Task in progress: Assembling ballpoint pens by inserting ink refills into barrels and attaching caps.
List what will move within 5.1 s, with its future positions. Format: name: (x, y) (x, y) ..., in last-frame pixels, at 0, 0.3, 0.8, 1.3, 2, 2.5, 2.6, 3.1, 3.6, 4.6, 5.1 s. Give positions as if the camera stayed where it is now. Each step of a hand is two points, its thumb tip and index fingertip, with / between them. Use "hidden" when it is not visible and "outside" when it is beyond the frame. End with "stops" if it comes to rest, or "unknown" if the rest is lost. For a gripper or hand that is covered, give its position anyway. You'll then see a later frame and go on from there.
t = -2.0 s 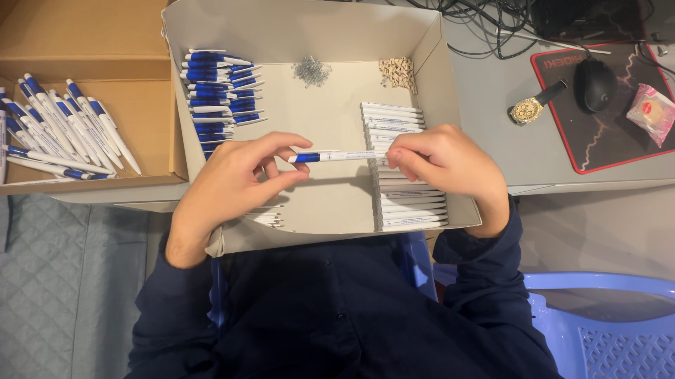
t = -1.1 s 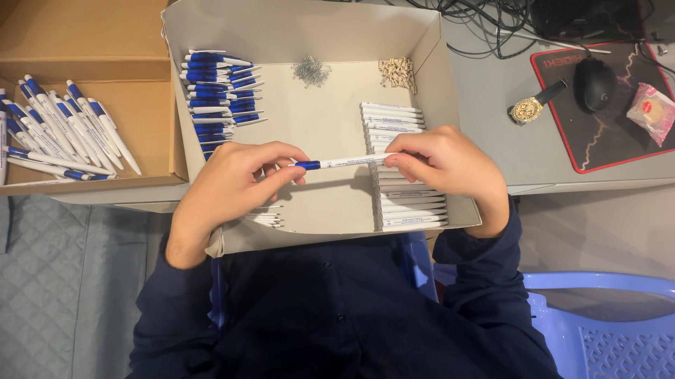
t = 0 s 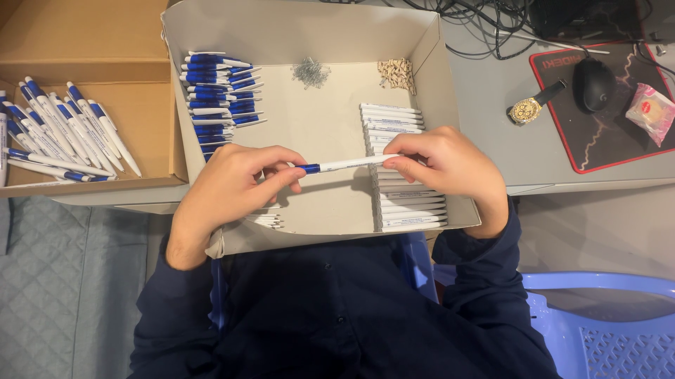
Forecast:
left hand: (294, 172)/(307, 170) (295, 170)/(304, 176) (295, 167)/(301, 183) (302, 176)/(309, 154) (296, 172)/(307, 166) (295, 172)/(308, 170) (295, 172)/(308, 169) (295, 171)/(305, 176) (297, 171)/(312, 166) (296, 171)/(308, 172) (298, 168)/(304, 184)

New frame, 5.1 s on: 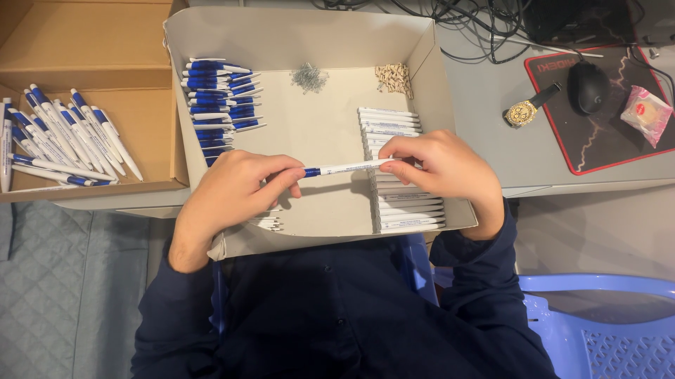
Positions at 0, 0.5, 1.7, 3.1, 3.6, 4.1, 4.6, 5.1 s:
white pen barrel: (361, 165) (361, 166) (360, 164) (360, 160) (360, 163) (361, 161) (362, 156) (364, 145)
blue and white pen cap: (304, 173) (304, 176) (303, 171) (303, 165) (304, 170) (304, 169) (303, 163) (290, 142)
left hand: (296, 170)/(302, 187) (294, 168)/(294, 198) (295, 175)/(304, 172) (298, 169)/(310, 166) (296, 176)/(307, 166) (292, 170)/(303, 177) (289, 161)/(302, 163) (275, 144)/(292, 134)
right hand: (390, 162)/(387, 167) (388, 165)/(386, 163) (391, 160)/(386, 165) (390, 157)/(385, 158) (391, 153)/(388, 166) (390, 158)/(384, 159) (392, 154)/(383, 153) (396, 150)/(385, 150)

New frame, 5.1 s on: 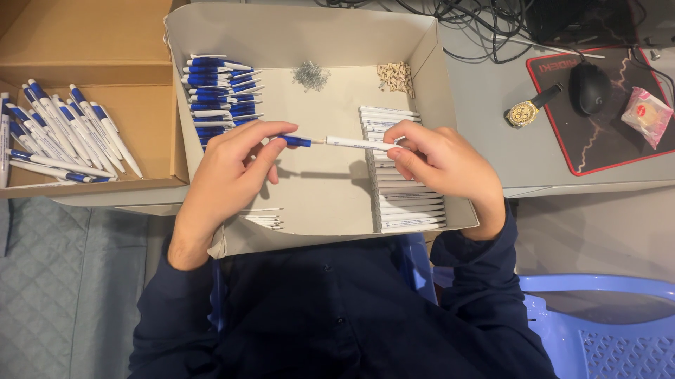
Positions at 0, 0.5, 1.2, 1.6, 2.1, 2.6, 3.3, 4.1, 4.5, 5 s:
white pen barrel: (366, 144) (366, 145) (364, 148) (364, 149) (364, 152) (364, 155) (364, 154) (366, 146) (366, 146) (362, 159)
blue and white pen cap: (292, 140) (241, 108) (221, 63) (238, 86) (249, 69) hidden hidden hidden hidden hidden
small beige plastic pen insert: (317, 141) (317, 143) (315, 148) (316, 150) (316, 154) (316, 157) (316, 156) (319, 142) (314, 133) hidden
left hand: (277, 142)/(294, 133) (226, 110)/(237, 100) (207, 65)/(233, 59) (233, 93)/(242, 84) (234, 64)/(236, 70) (234, 70)/(228, 75) (227, 73)/(236, 78) (314, 146)/(296, 145) (302, 123)/(293, 135) (312, 82)/(311, 92)

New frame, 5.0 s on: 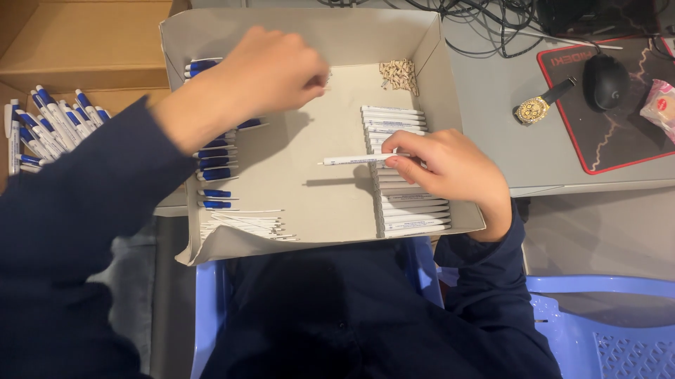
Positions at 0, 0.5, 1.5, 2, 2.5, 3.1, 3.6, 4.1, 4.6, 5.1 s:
white pen barrel: (363, 159) (362, 155) (362, 160) (361, 157) (363, 152) (384, 151) (390, 157) (391, 167) stops
thin white ink refill: hidden hidden (339, 164) (289, 178) (281, 170) (340, 162) (349, 162) (338, 165) hidden hidden
left hand: (312, 81)/(311, 91) (398, 50)/(392, 42) (290, 175)/(282, 179) (269, 181)/(260, 180) (245, 170)/(237, 171) (287, 173)/(286, 176) (300, 164)/(305, 171) (282, 165)/(284, 180) (235, 184)/(234, 192) (268, 181)/(263, 182)
right hand: (391, 159)/(389, 156) (396, 153)/(393, 154) (393, 153)/(389, 155) (394, 151)/(388, 156) (396, 151)/(386, 153) (406, 148)/(375, 146) (394, 159)/(377, 160) (392, 165)/(383, 175) (391, 163)/(380, 172) (388, 168)/(379, 175)

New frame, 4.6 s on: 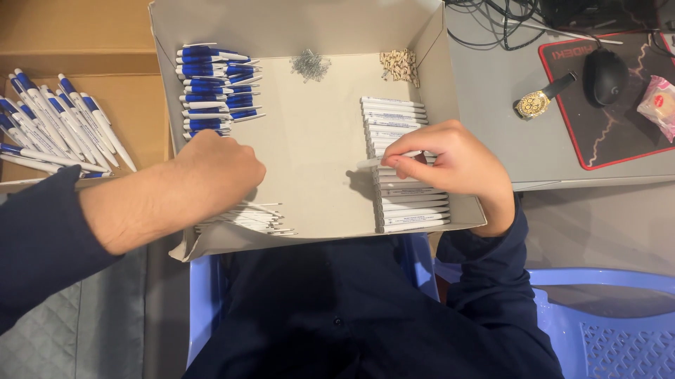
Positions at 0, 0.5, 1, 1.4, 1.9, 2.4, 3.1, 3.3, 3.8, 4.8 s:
white pen barrel: (390, 159) (390, 161) (395, 163) (390, 159) (392, 159) (387, 141) (382, 118) (391, 123) (399, 129) hidden
left hand: (231, 175)/(229, 185) (265, 173)/(259, 174) (375, 173)/(365, 167) (337, 126)/(340, 129) (278, 45)/(287, 55) (342, 135)/(358, 141) (342, 126)/(347, 124) (353, 121)/(350, 129) (370, 129)/(369, 136) (341, 113)/(352, 106)
right hand: (393, 156)/(382, 165) (390, 161)/(380, 169) (391, 165)/(386, 172) (390, 153)/(386, 166) (393, 156)/(385, 164) (403, 131)/(389, 141) (418, 114)/(405, 82) (419, 116)/(401, 88) (417, 120)/(399, 98) (419, 122)/(399, 105)

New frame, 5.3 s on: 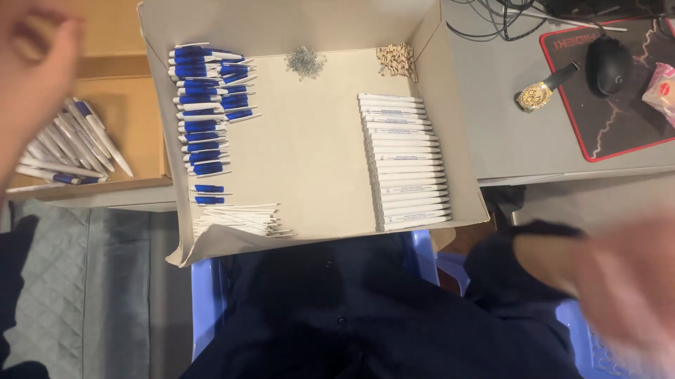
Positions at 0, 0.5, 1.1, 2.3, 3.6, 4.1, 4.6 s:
white ballpoint pen with blue cap: (104, 139) (104, 139) (107, 140) (97, 47) (315, 131) (321, 144) (316, 143)
left hand: (77, 28)/(73, 24) (121, 140)/(127, 128) (104, 143)/(117, 143) (120, 62)/(121, 44) (284, 149)/(300, 126) (280, 156)/(290, 146) (279, 147)/(289, 142)
right hand: (658, 227)/(666, 239) (638, 279)/(635, 284) (602, 302)/(590, 300) (524, 173)/(506, 163) (381, 127)/(395, 159) (394, 127)/(428, 147) (387, 134)/(407, 133)

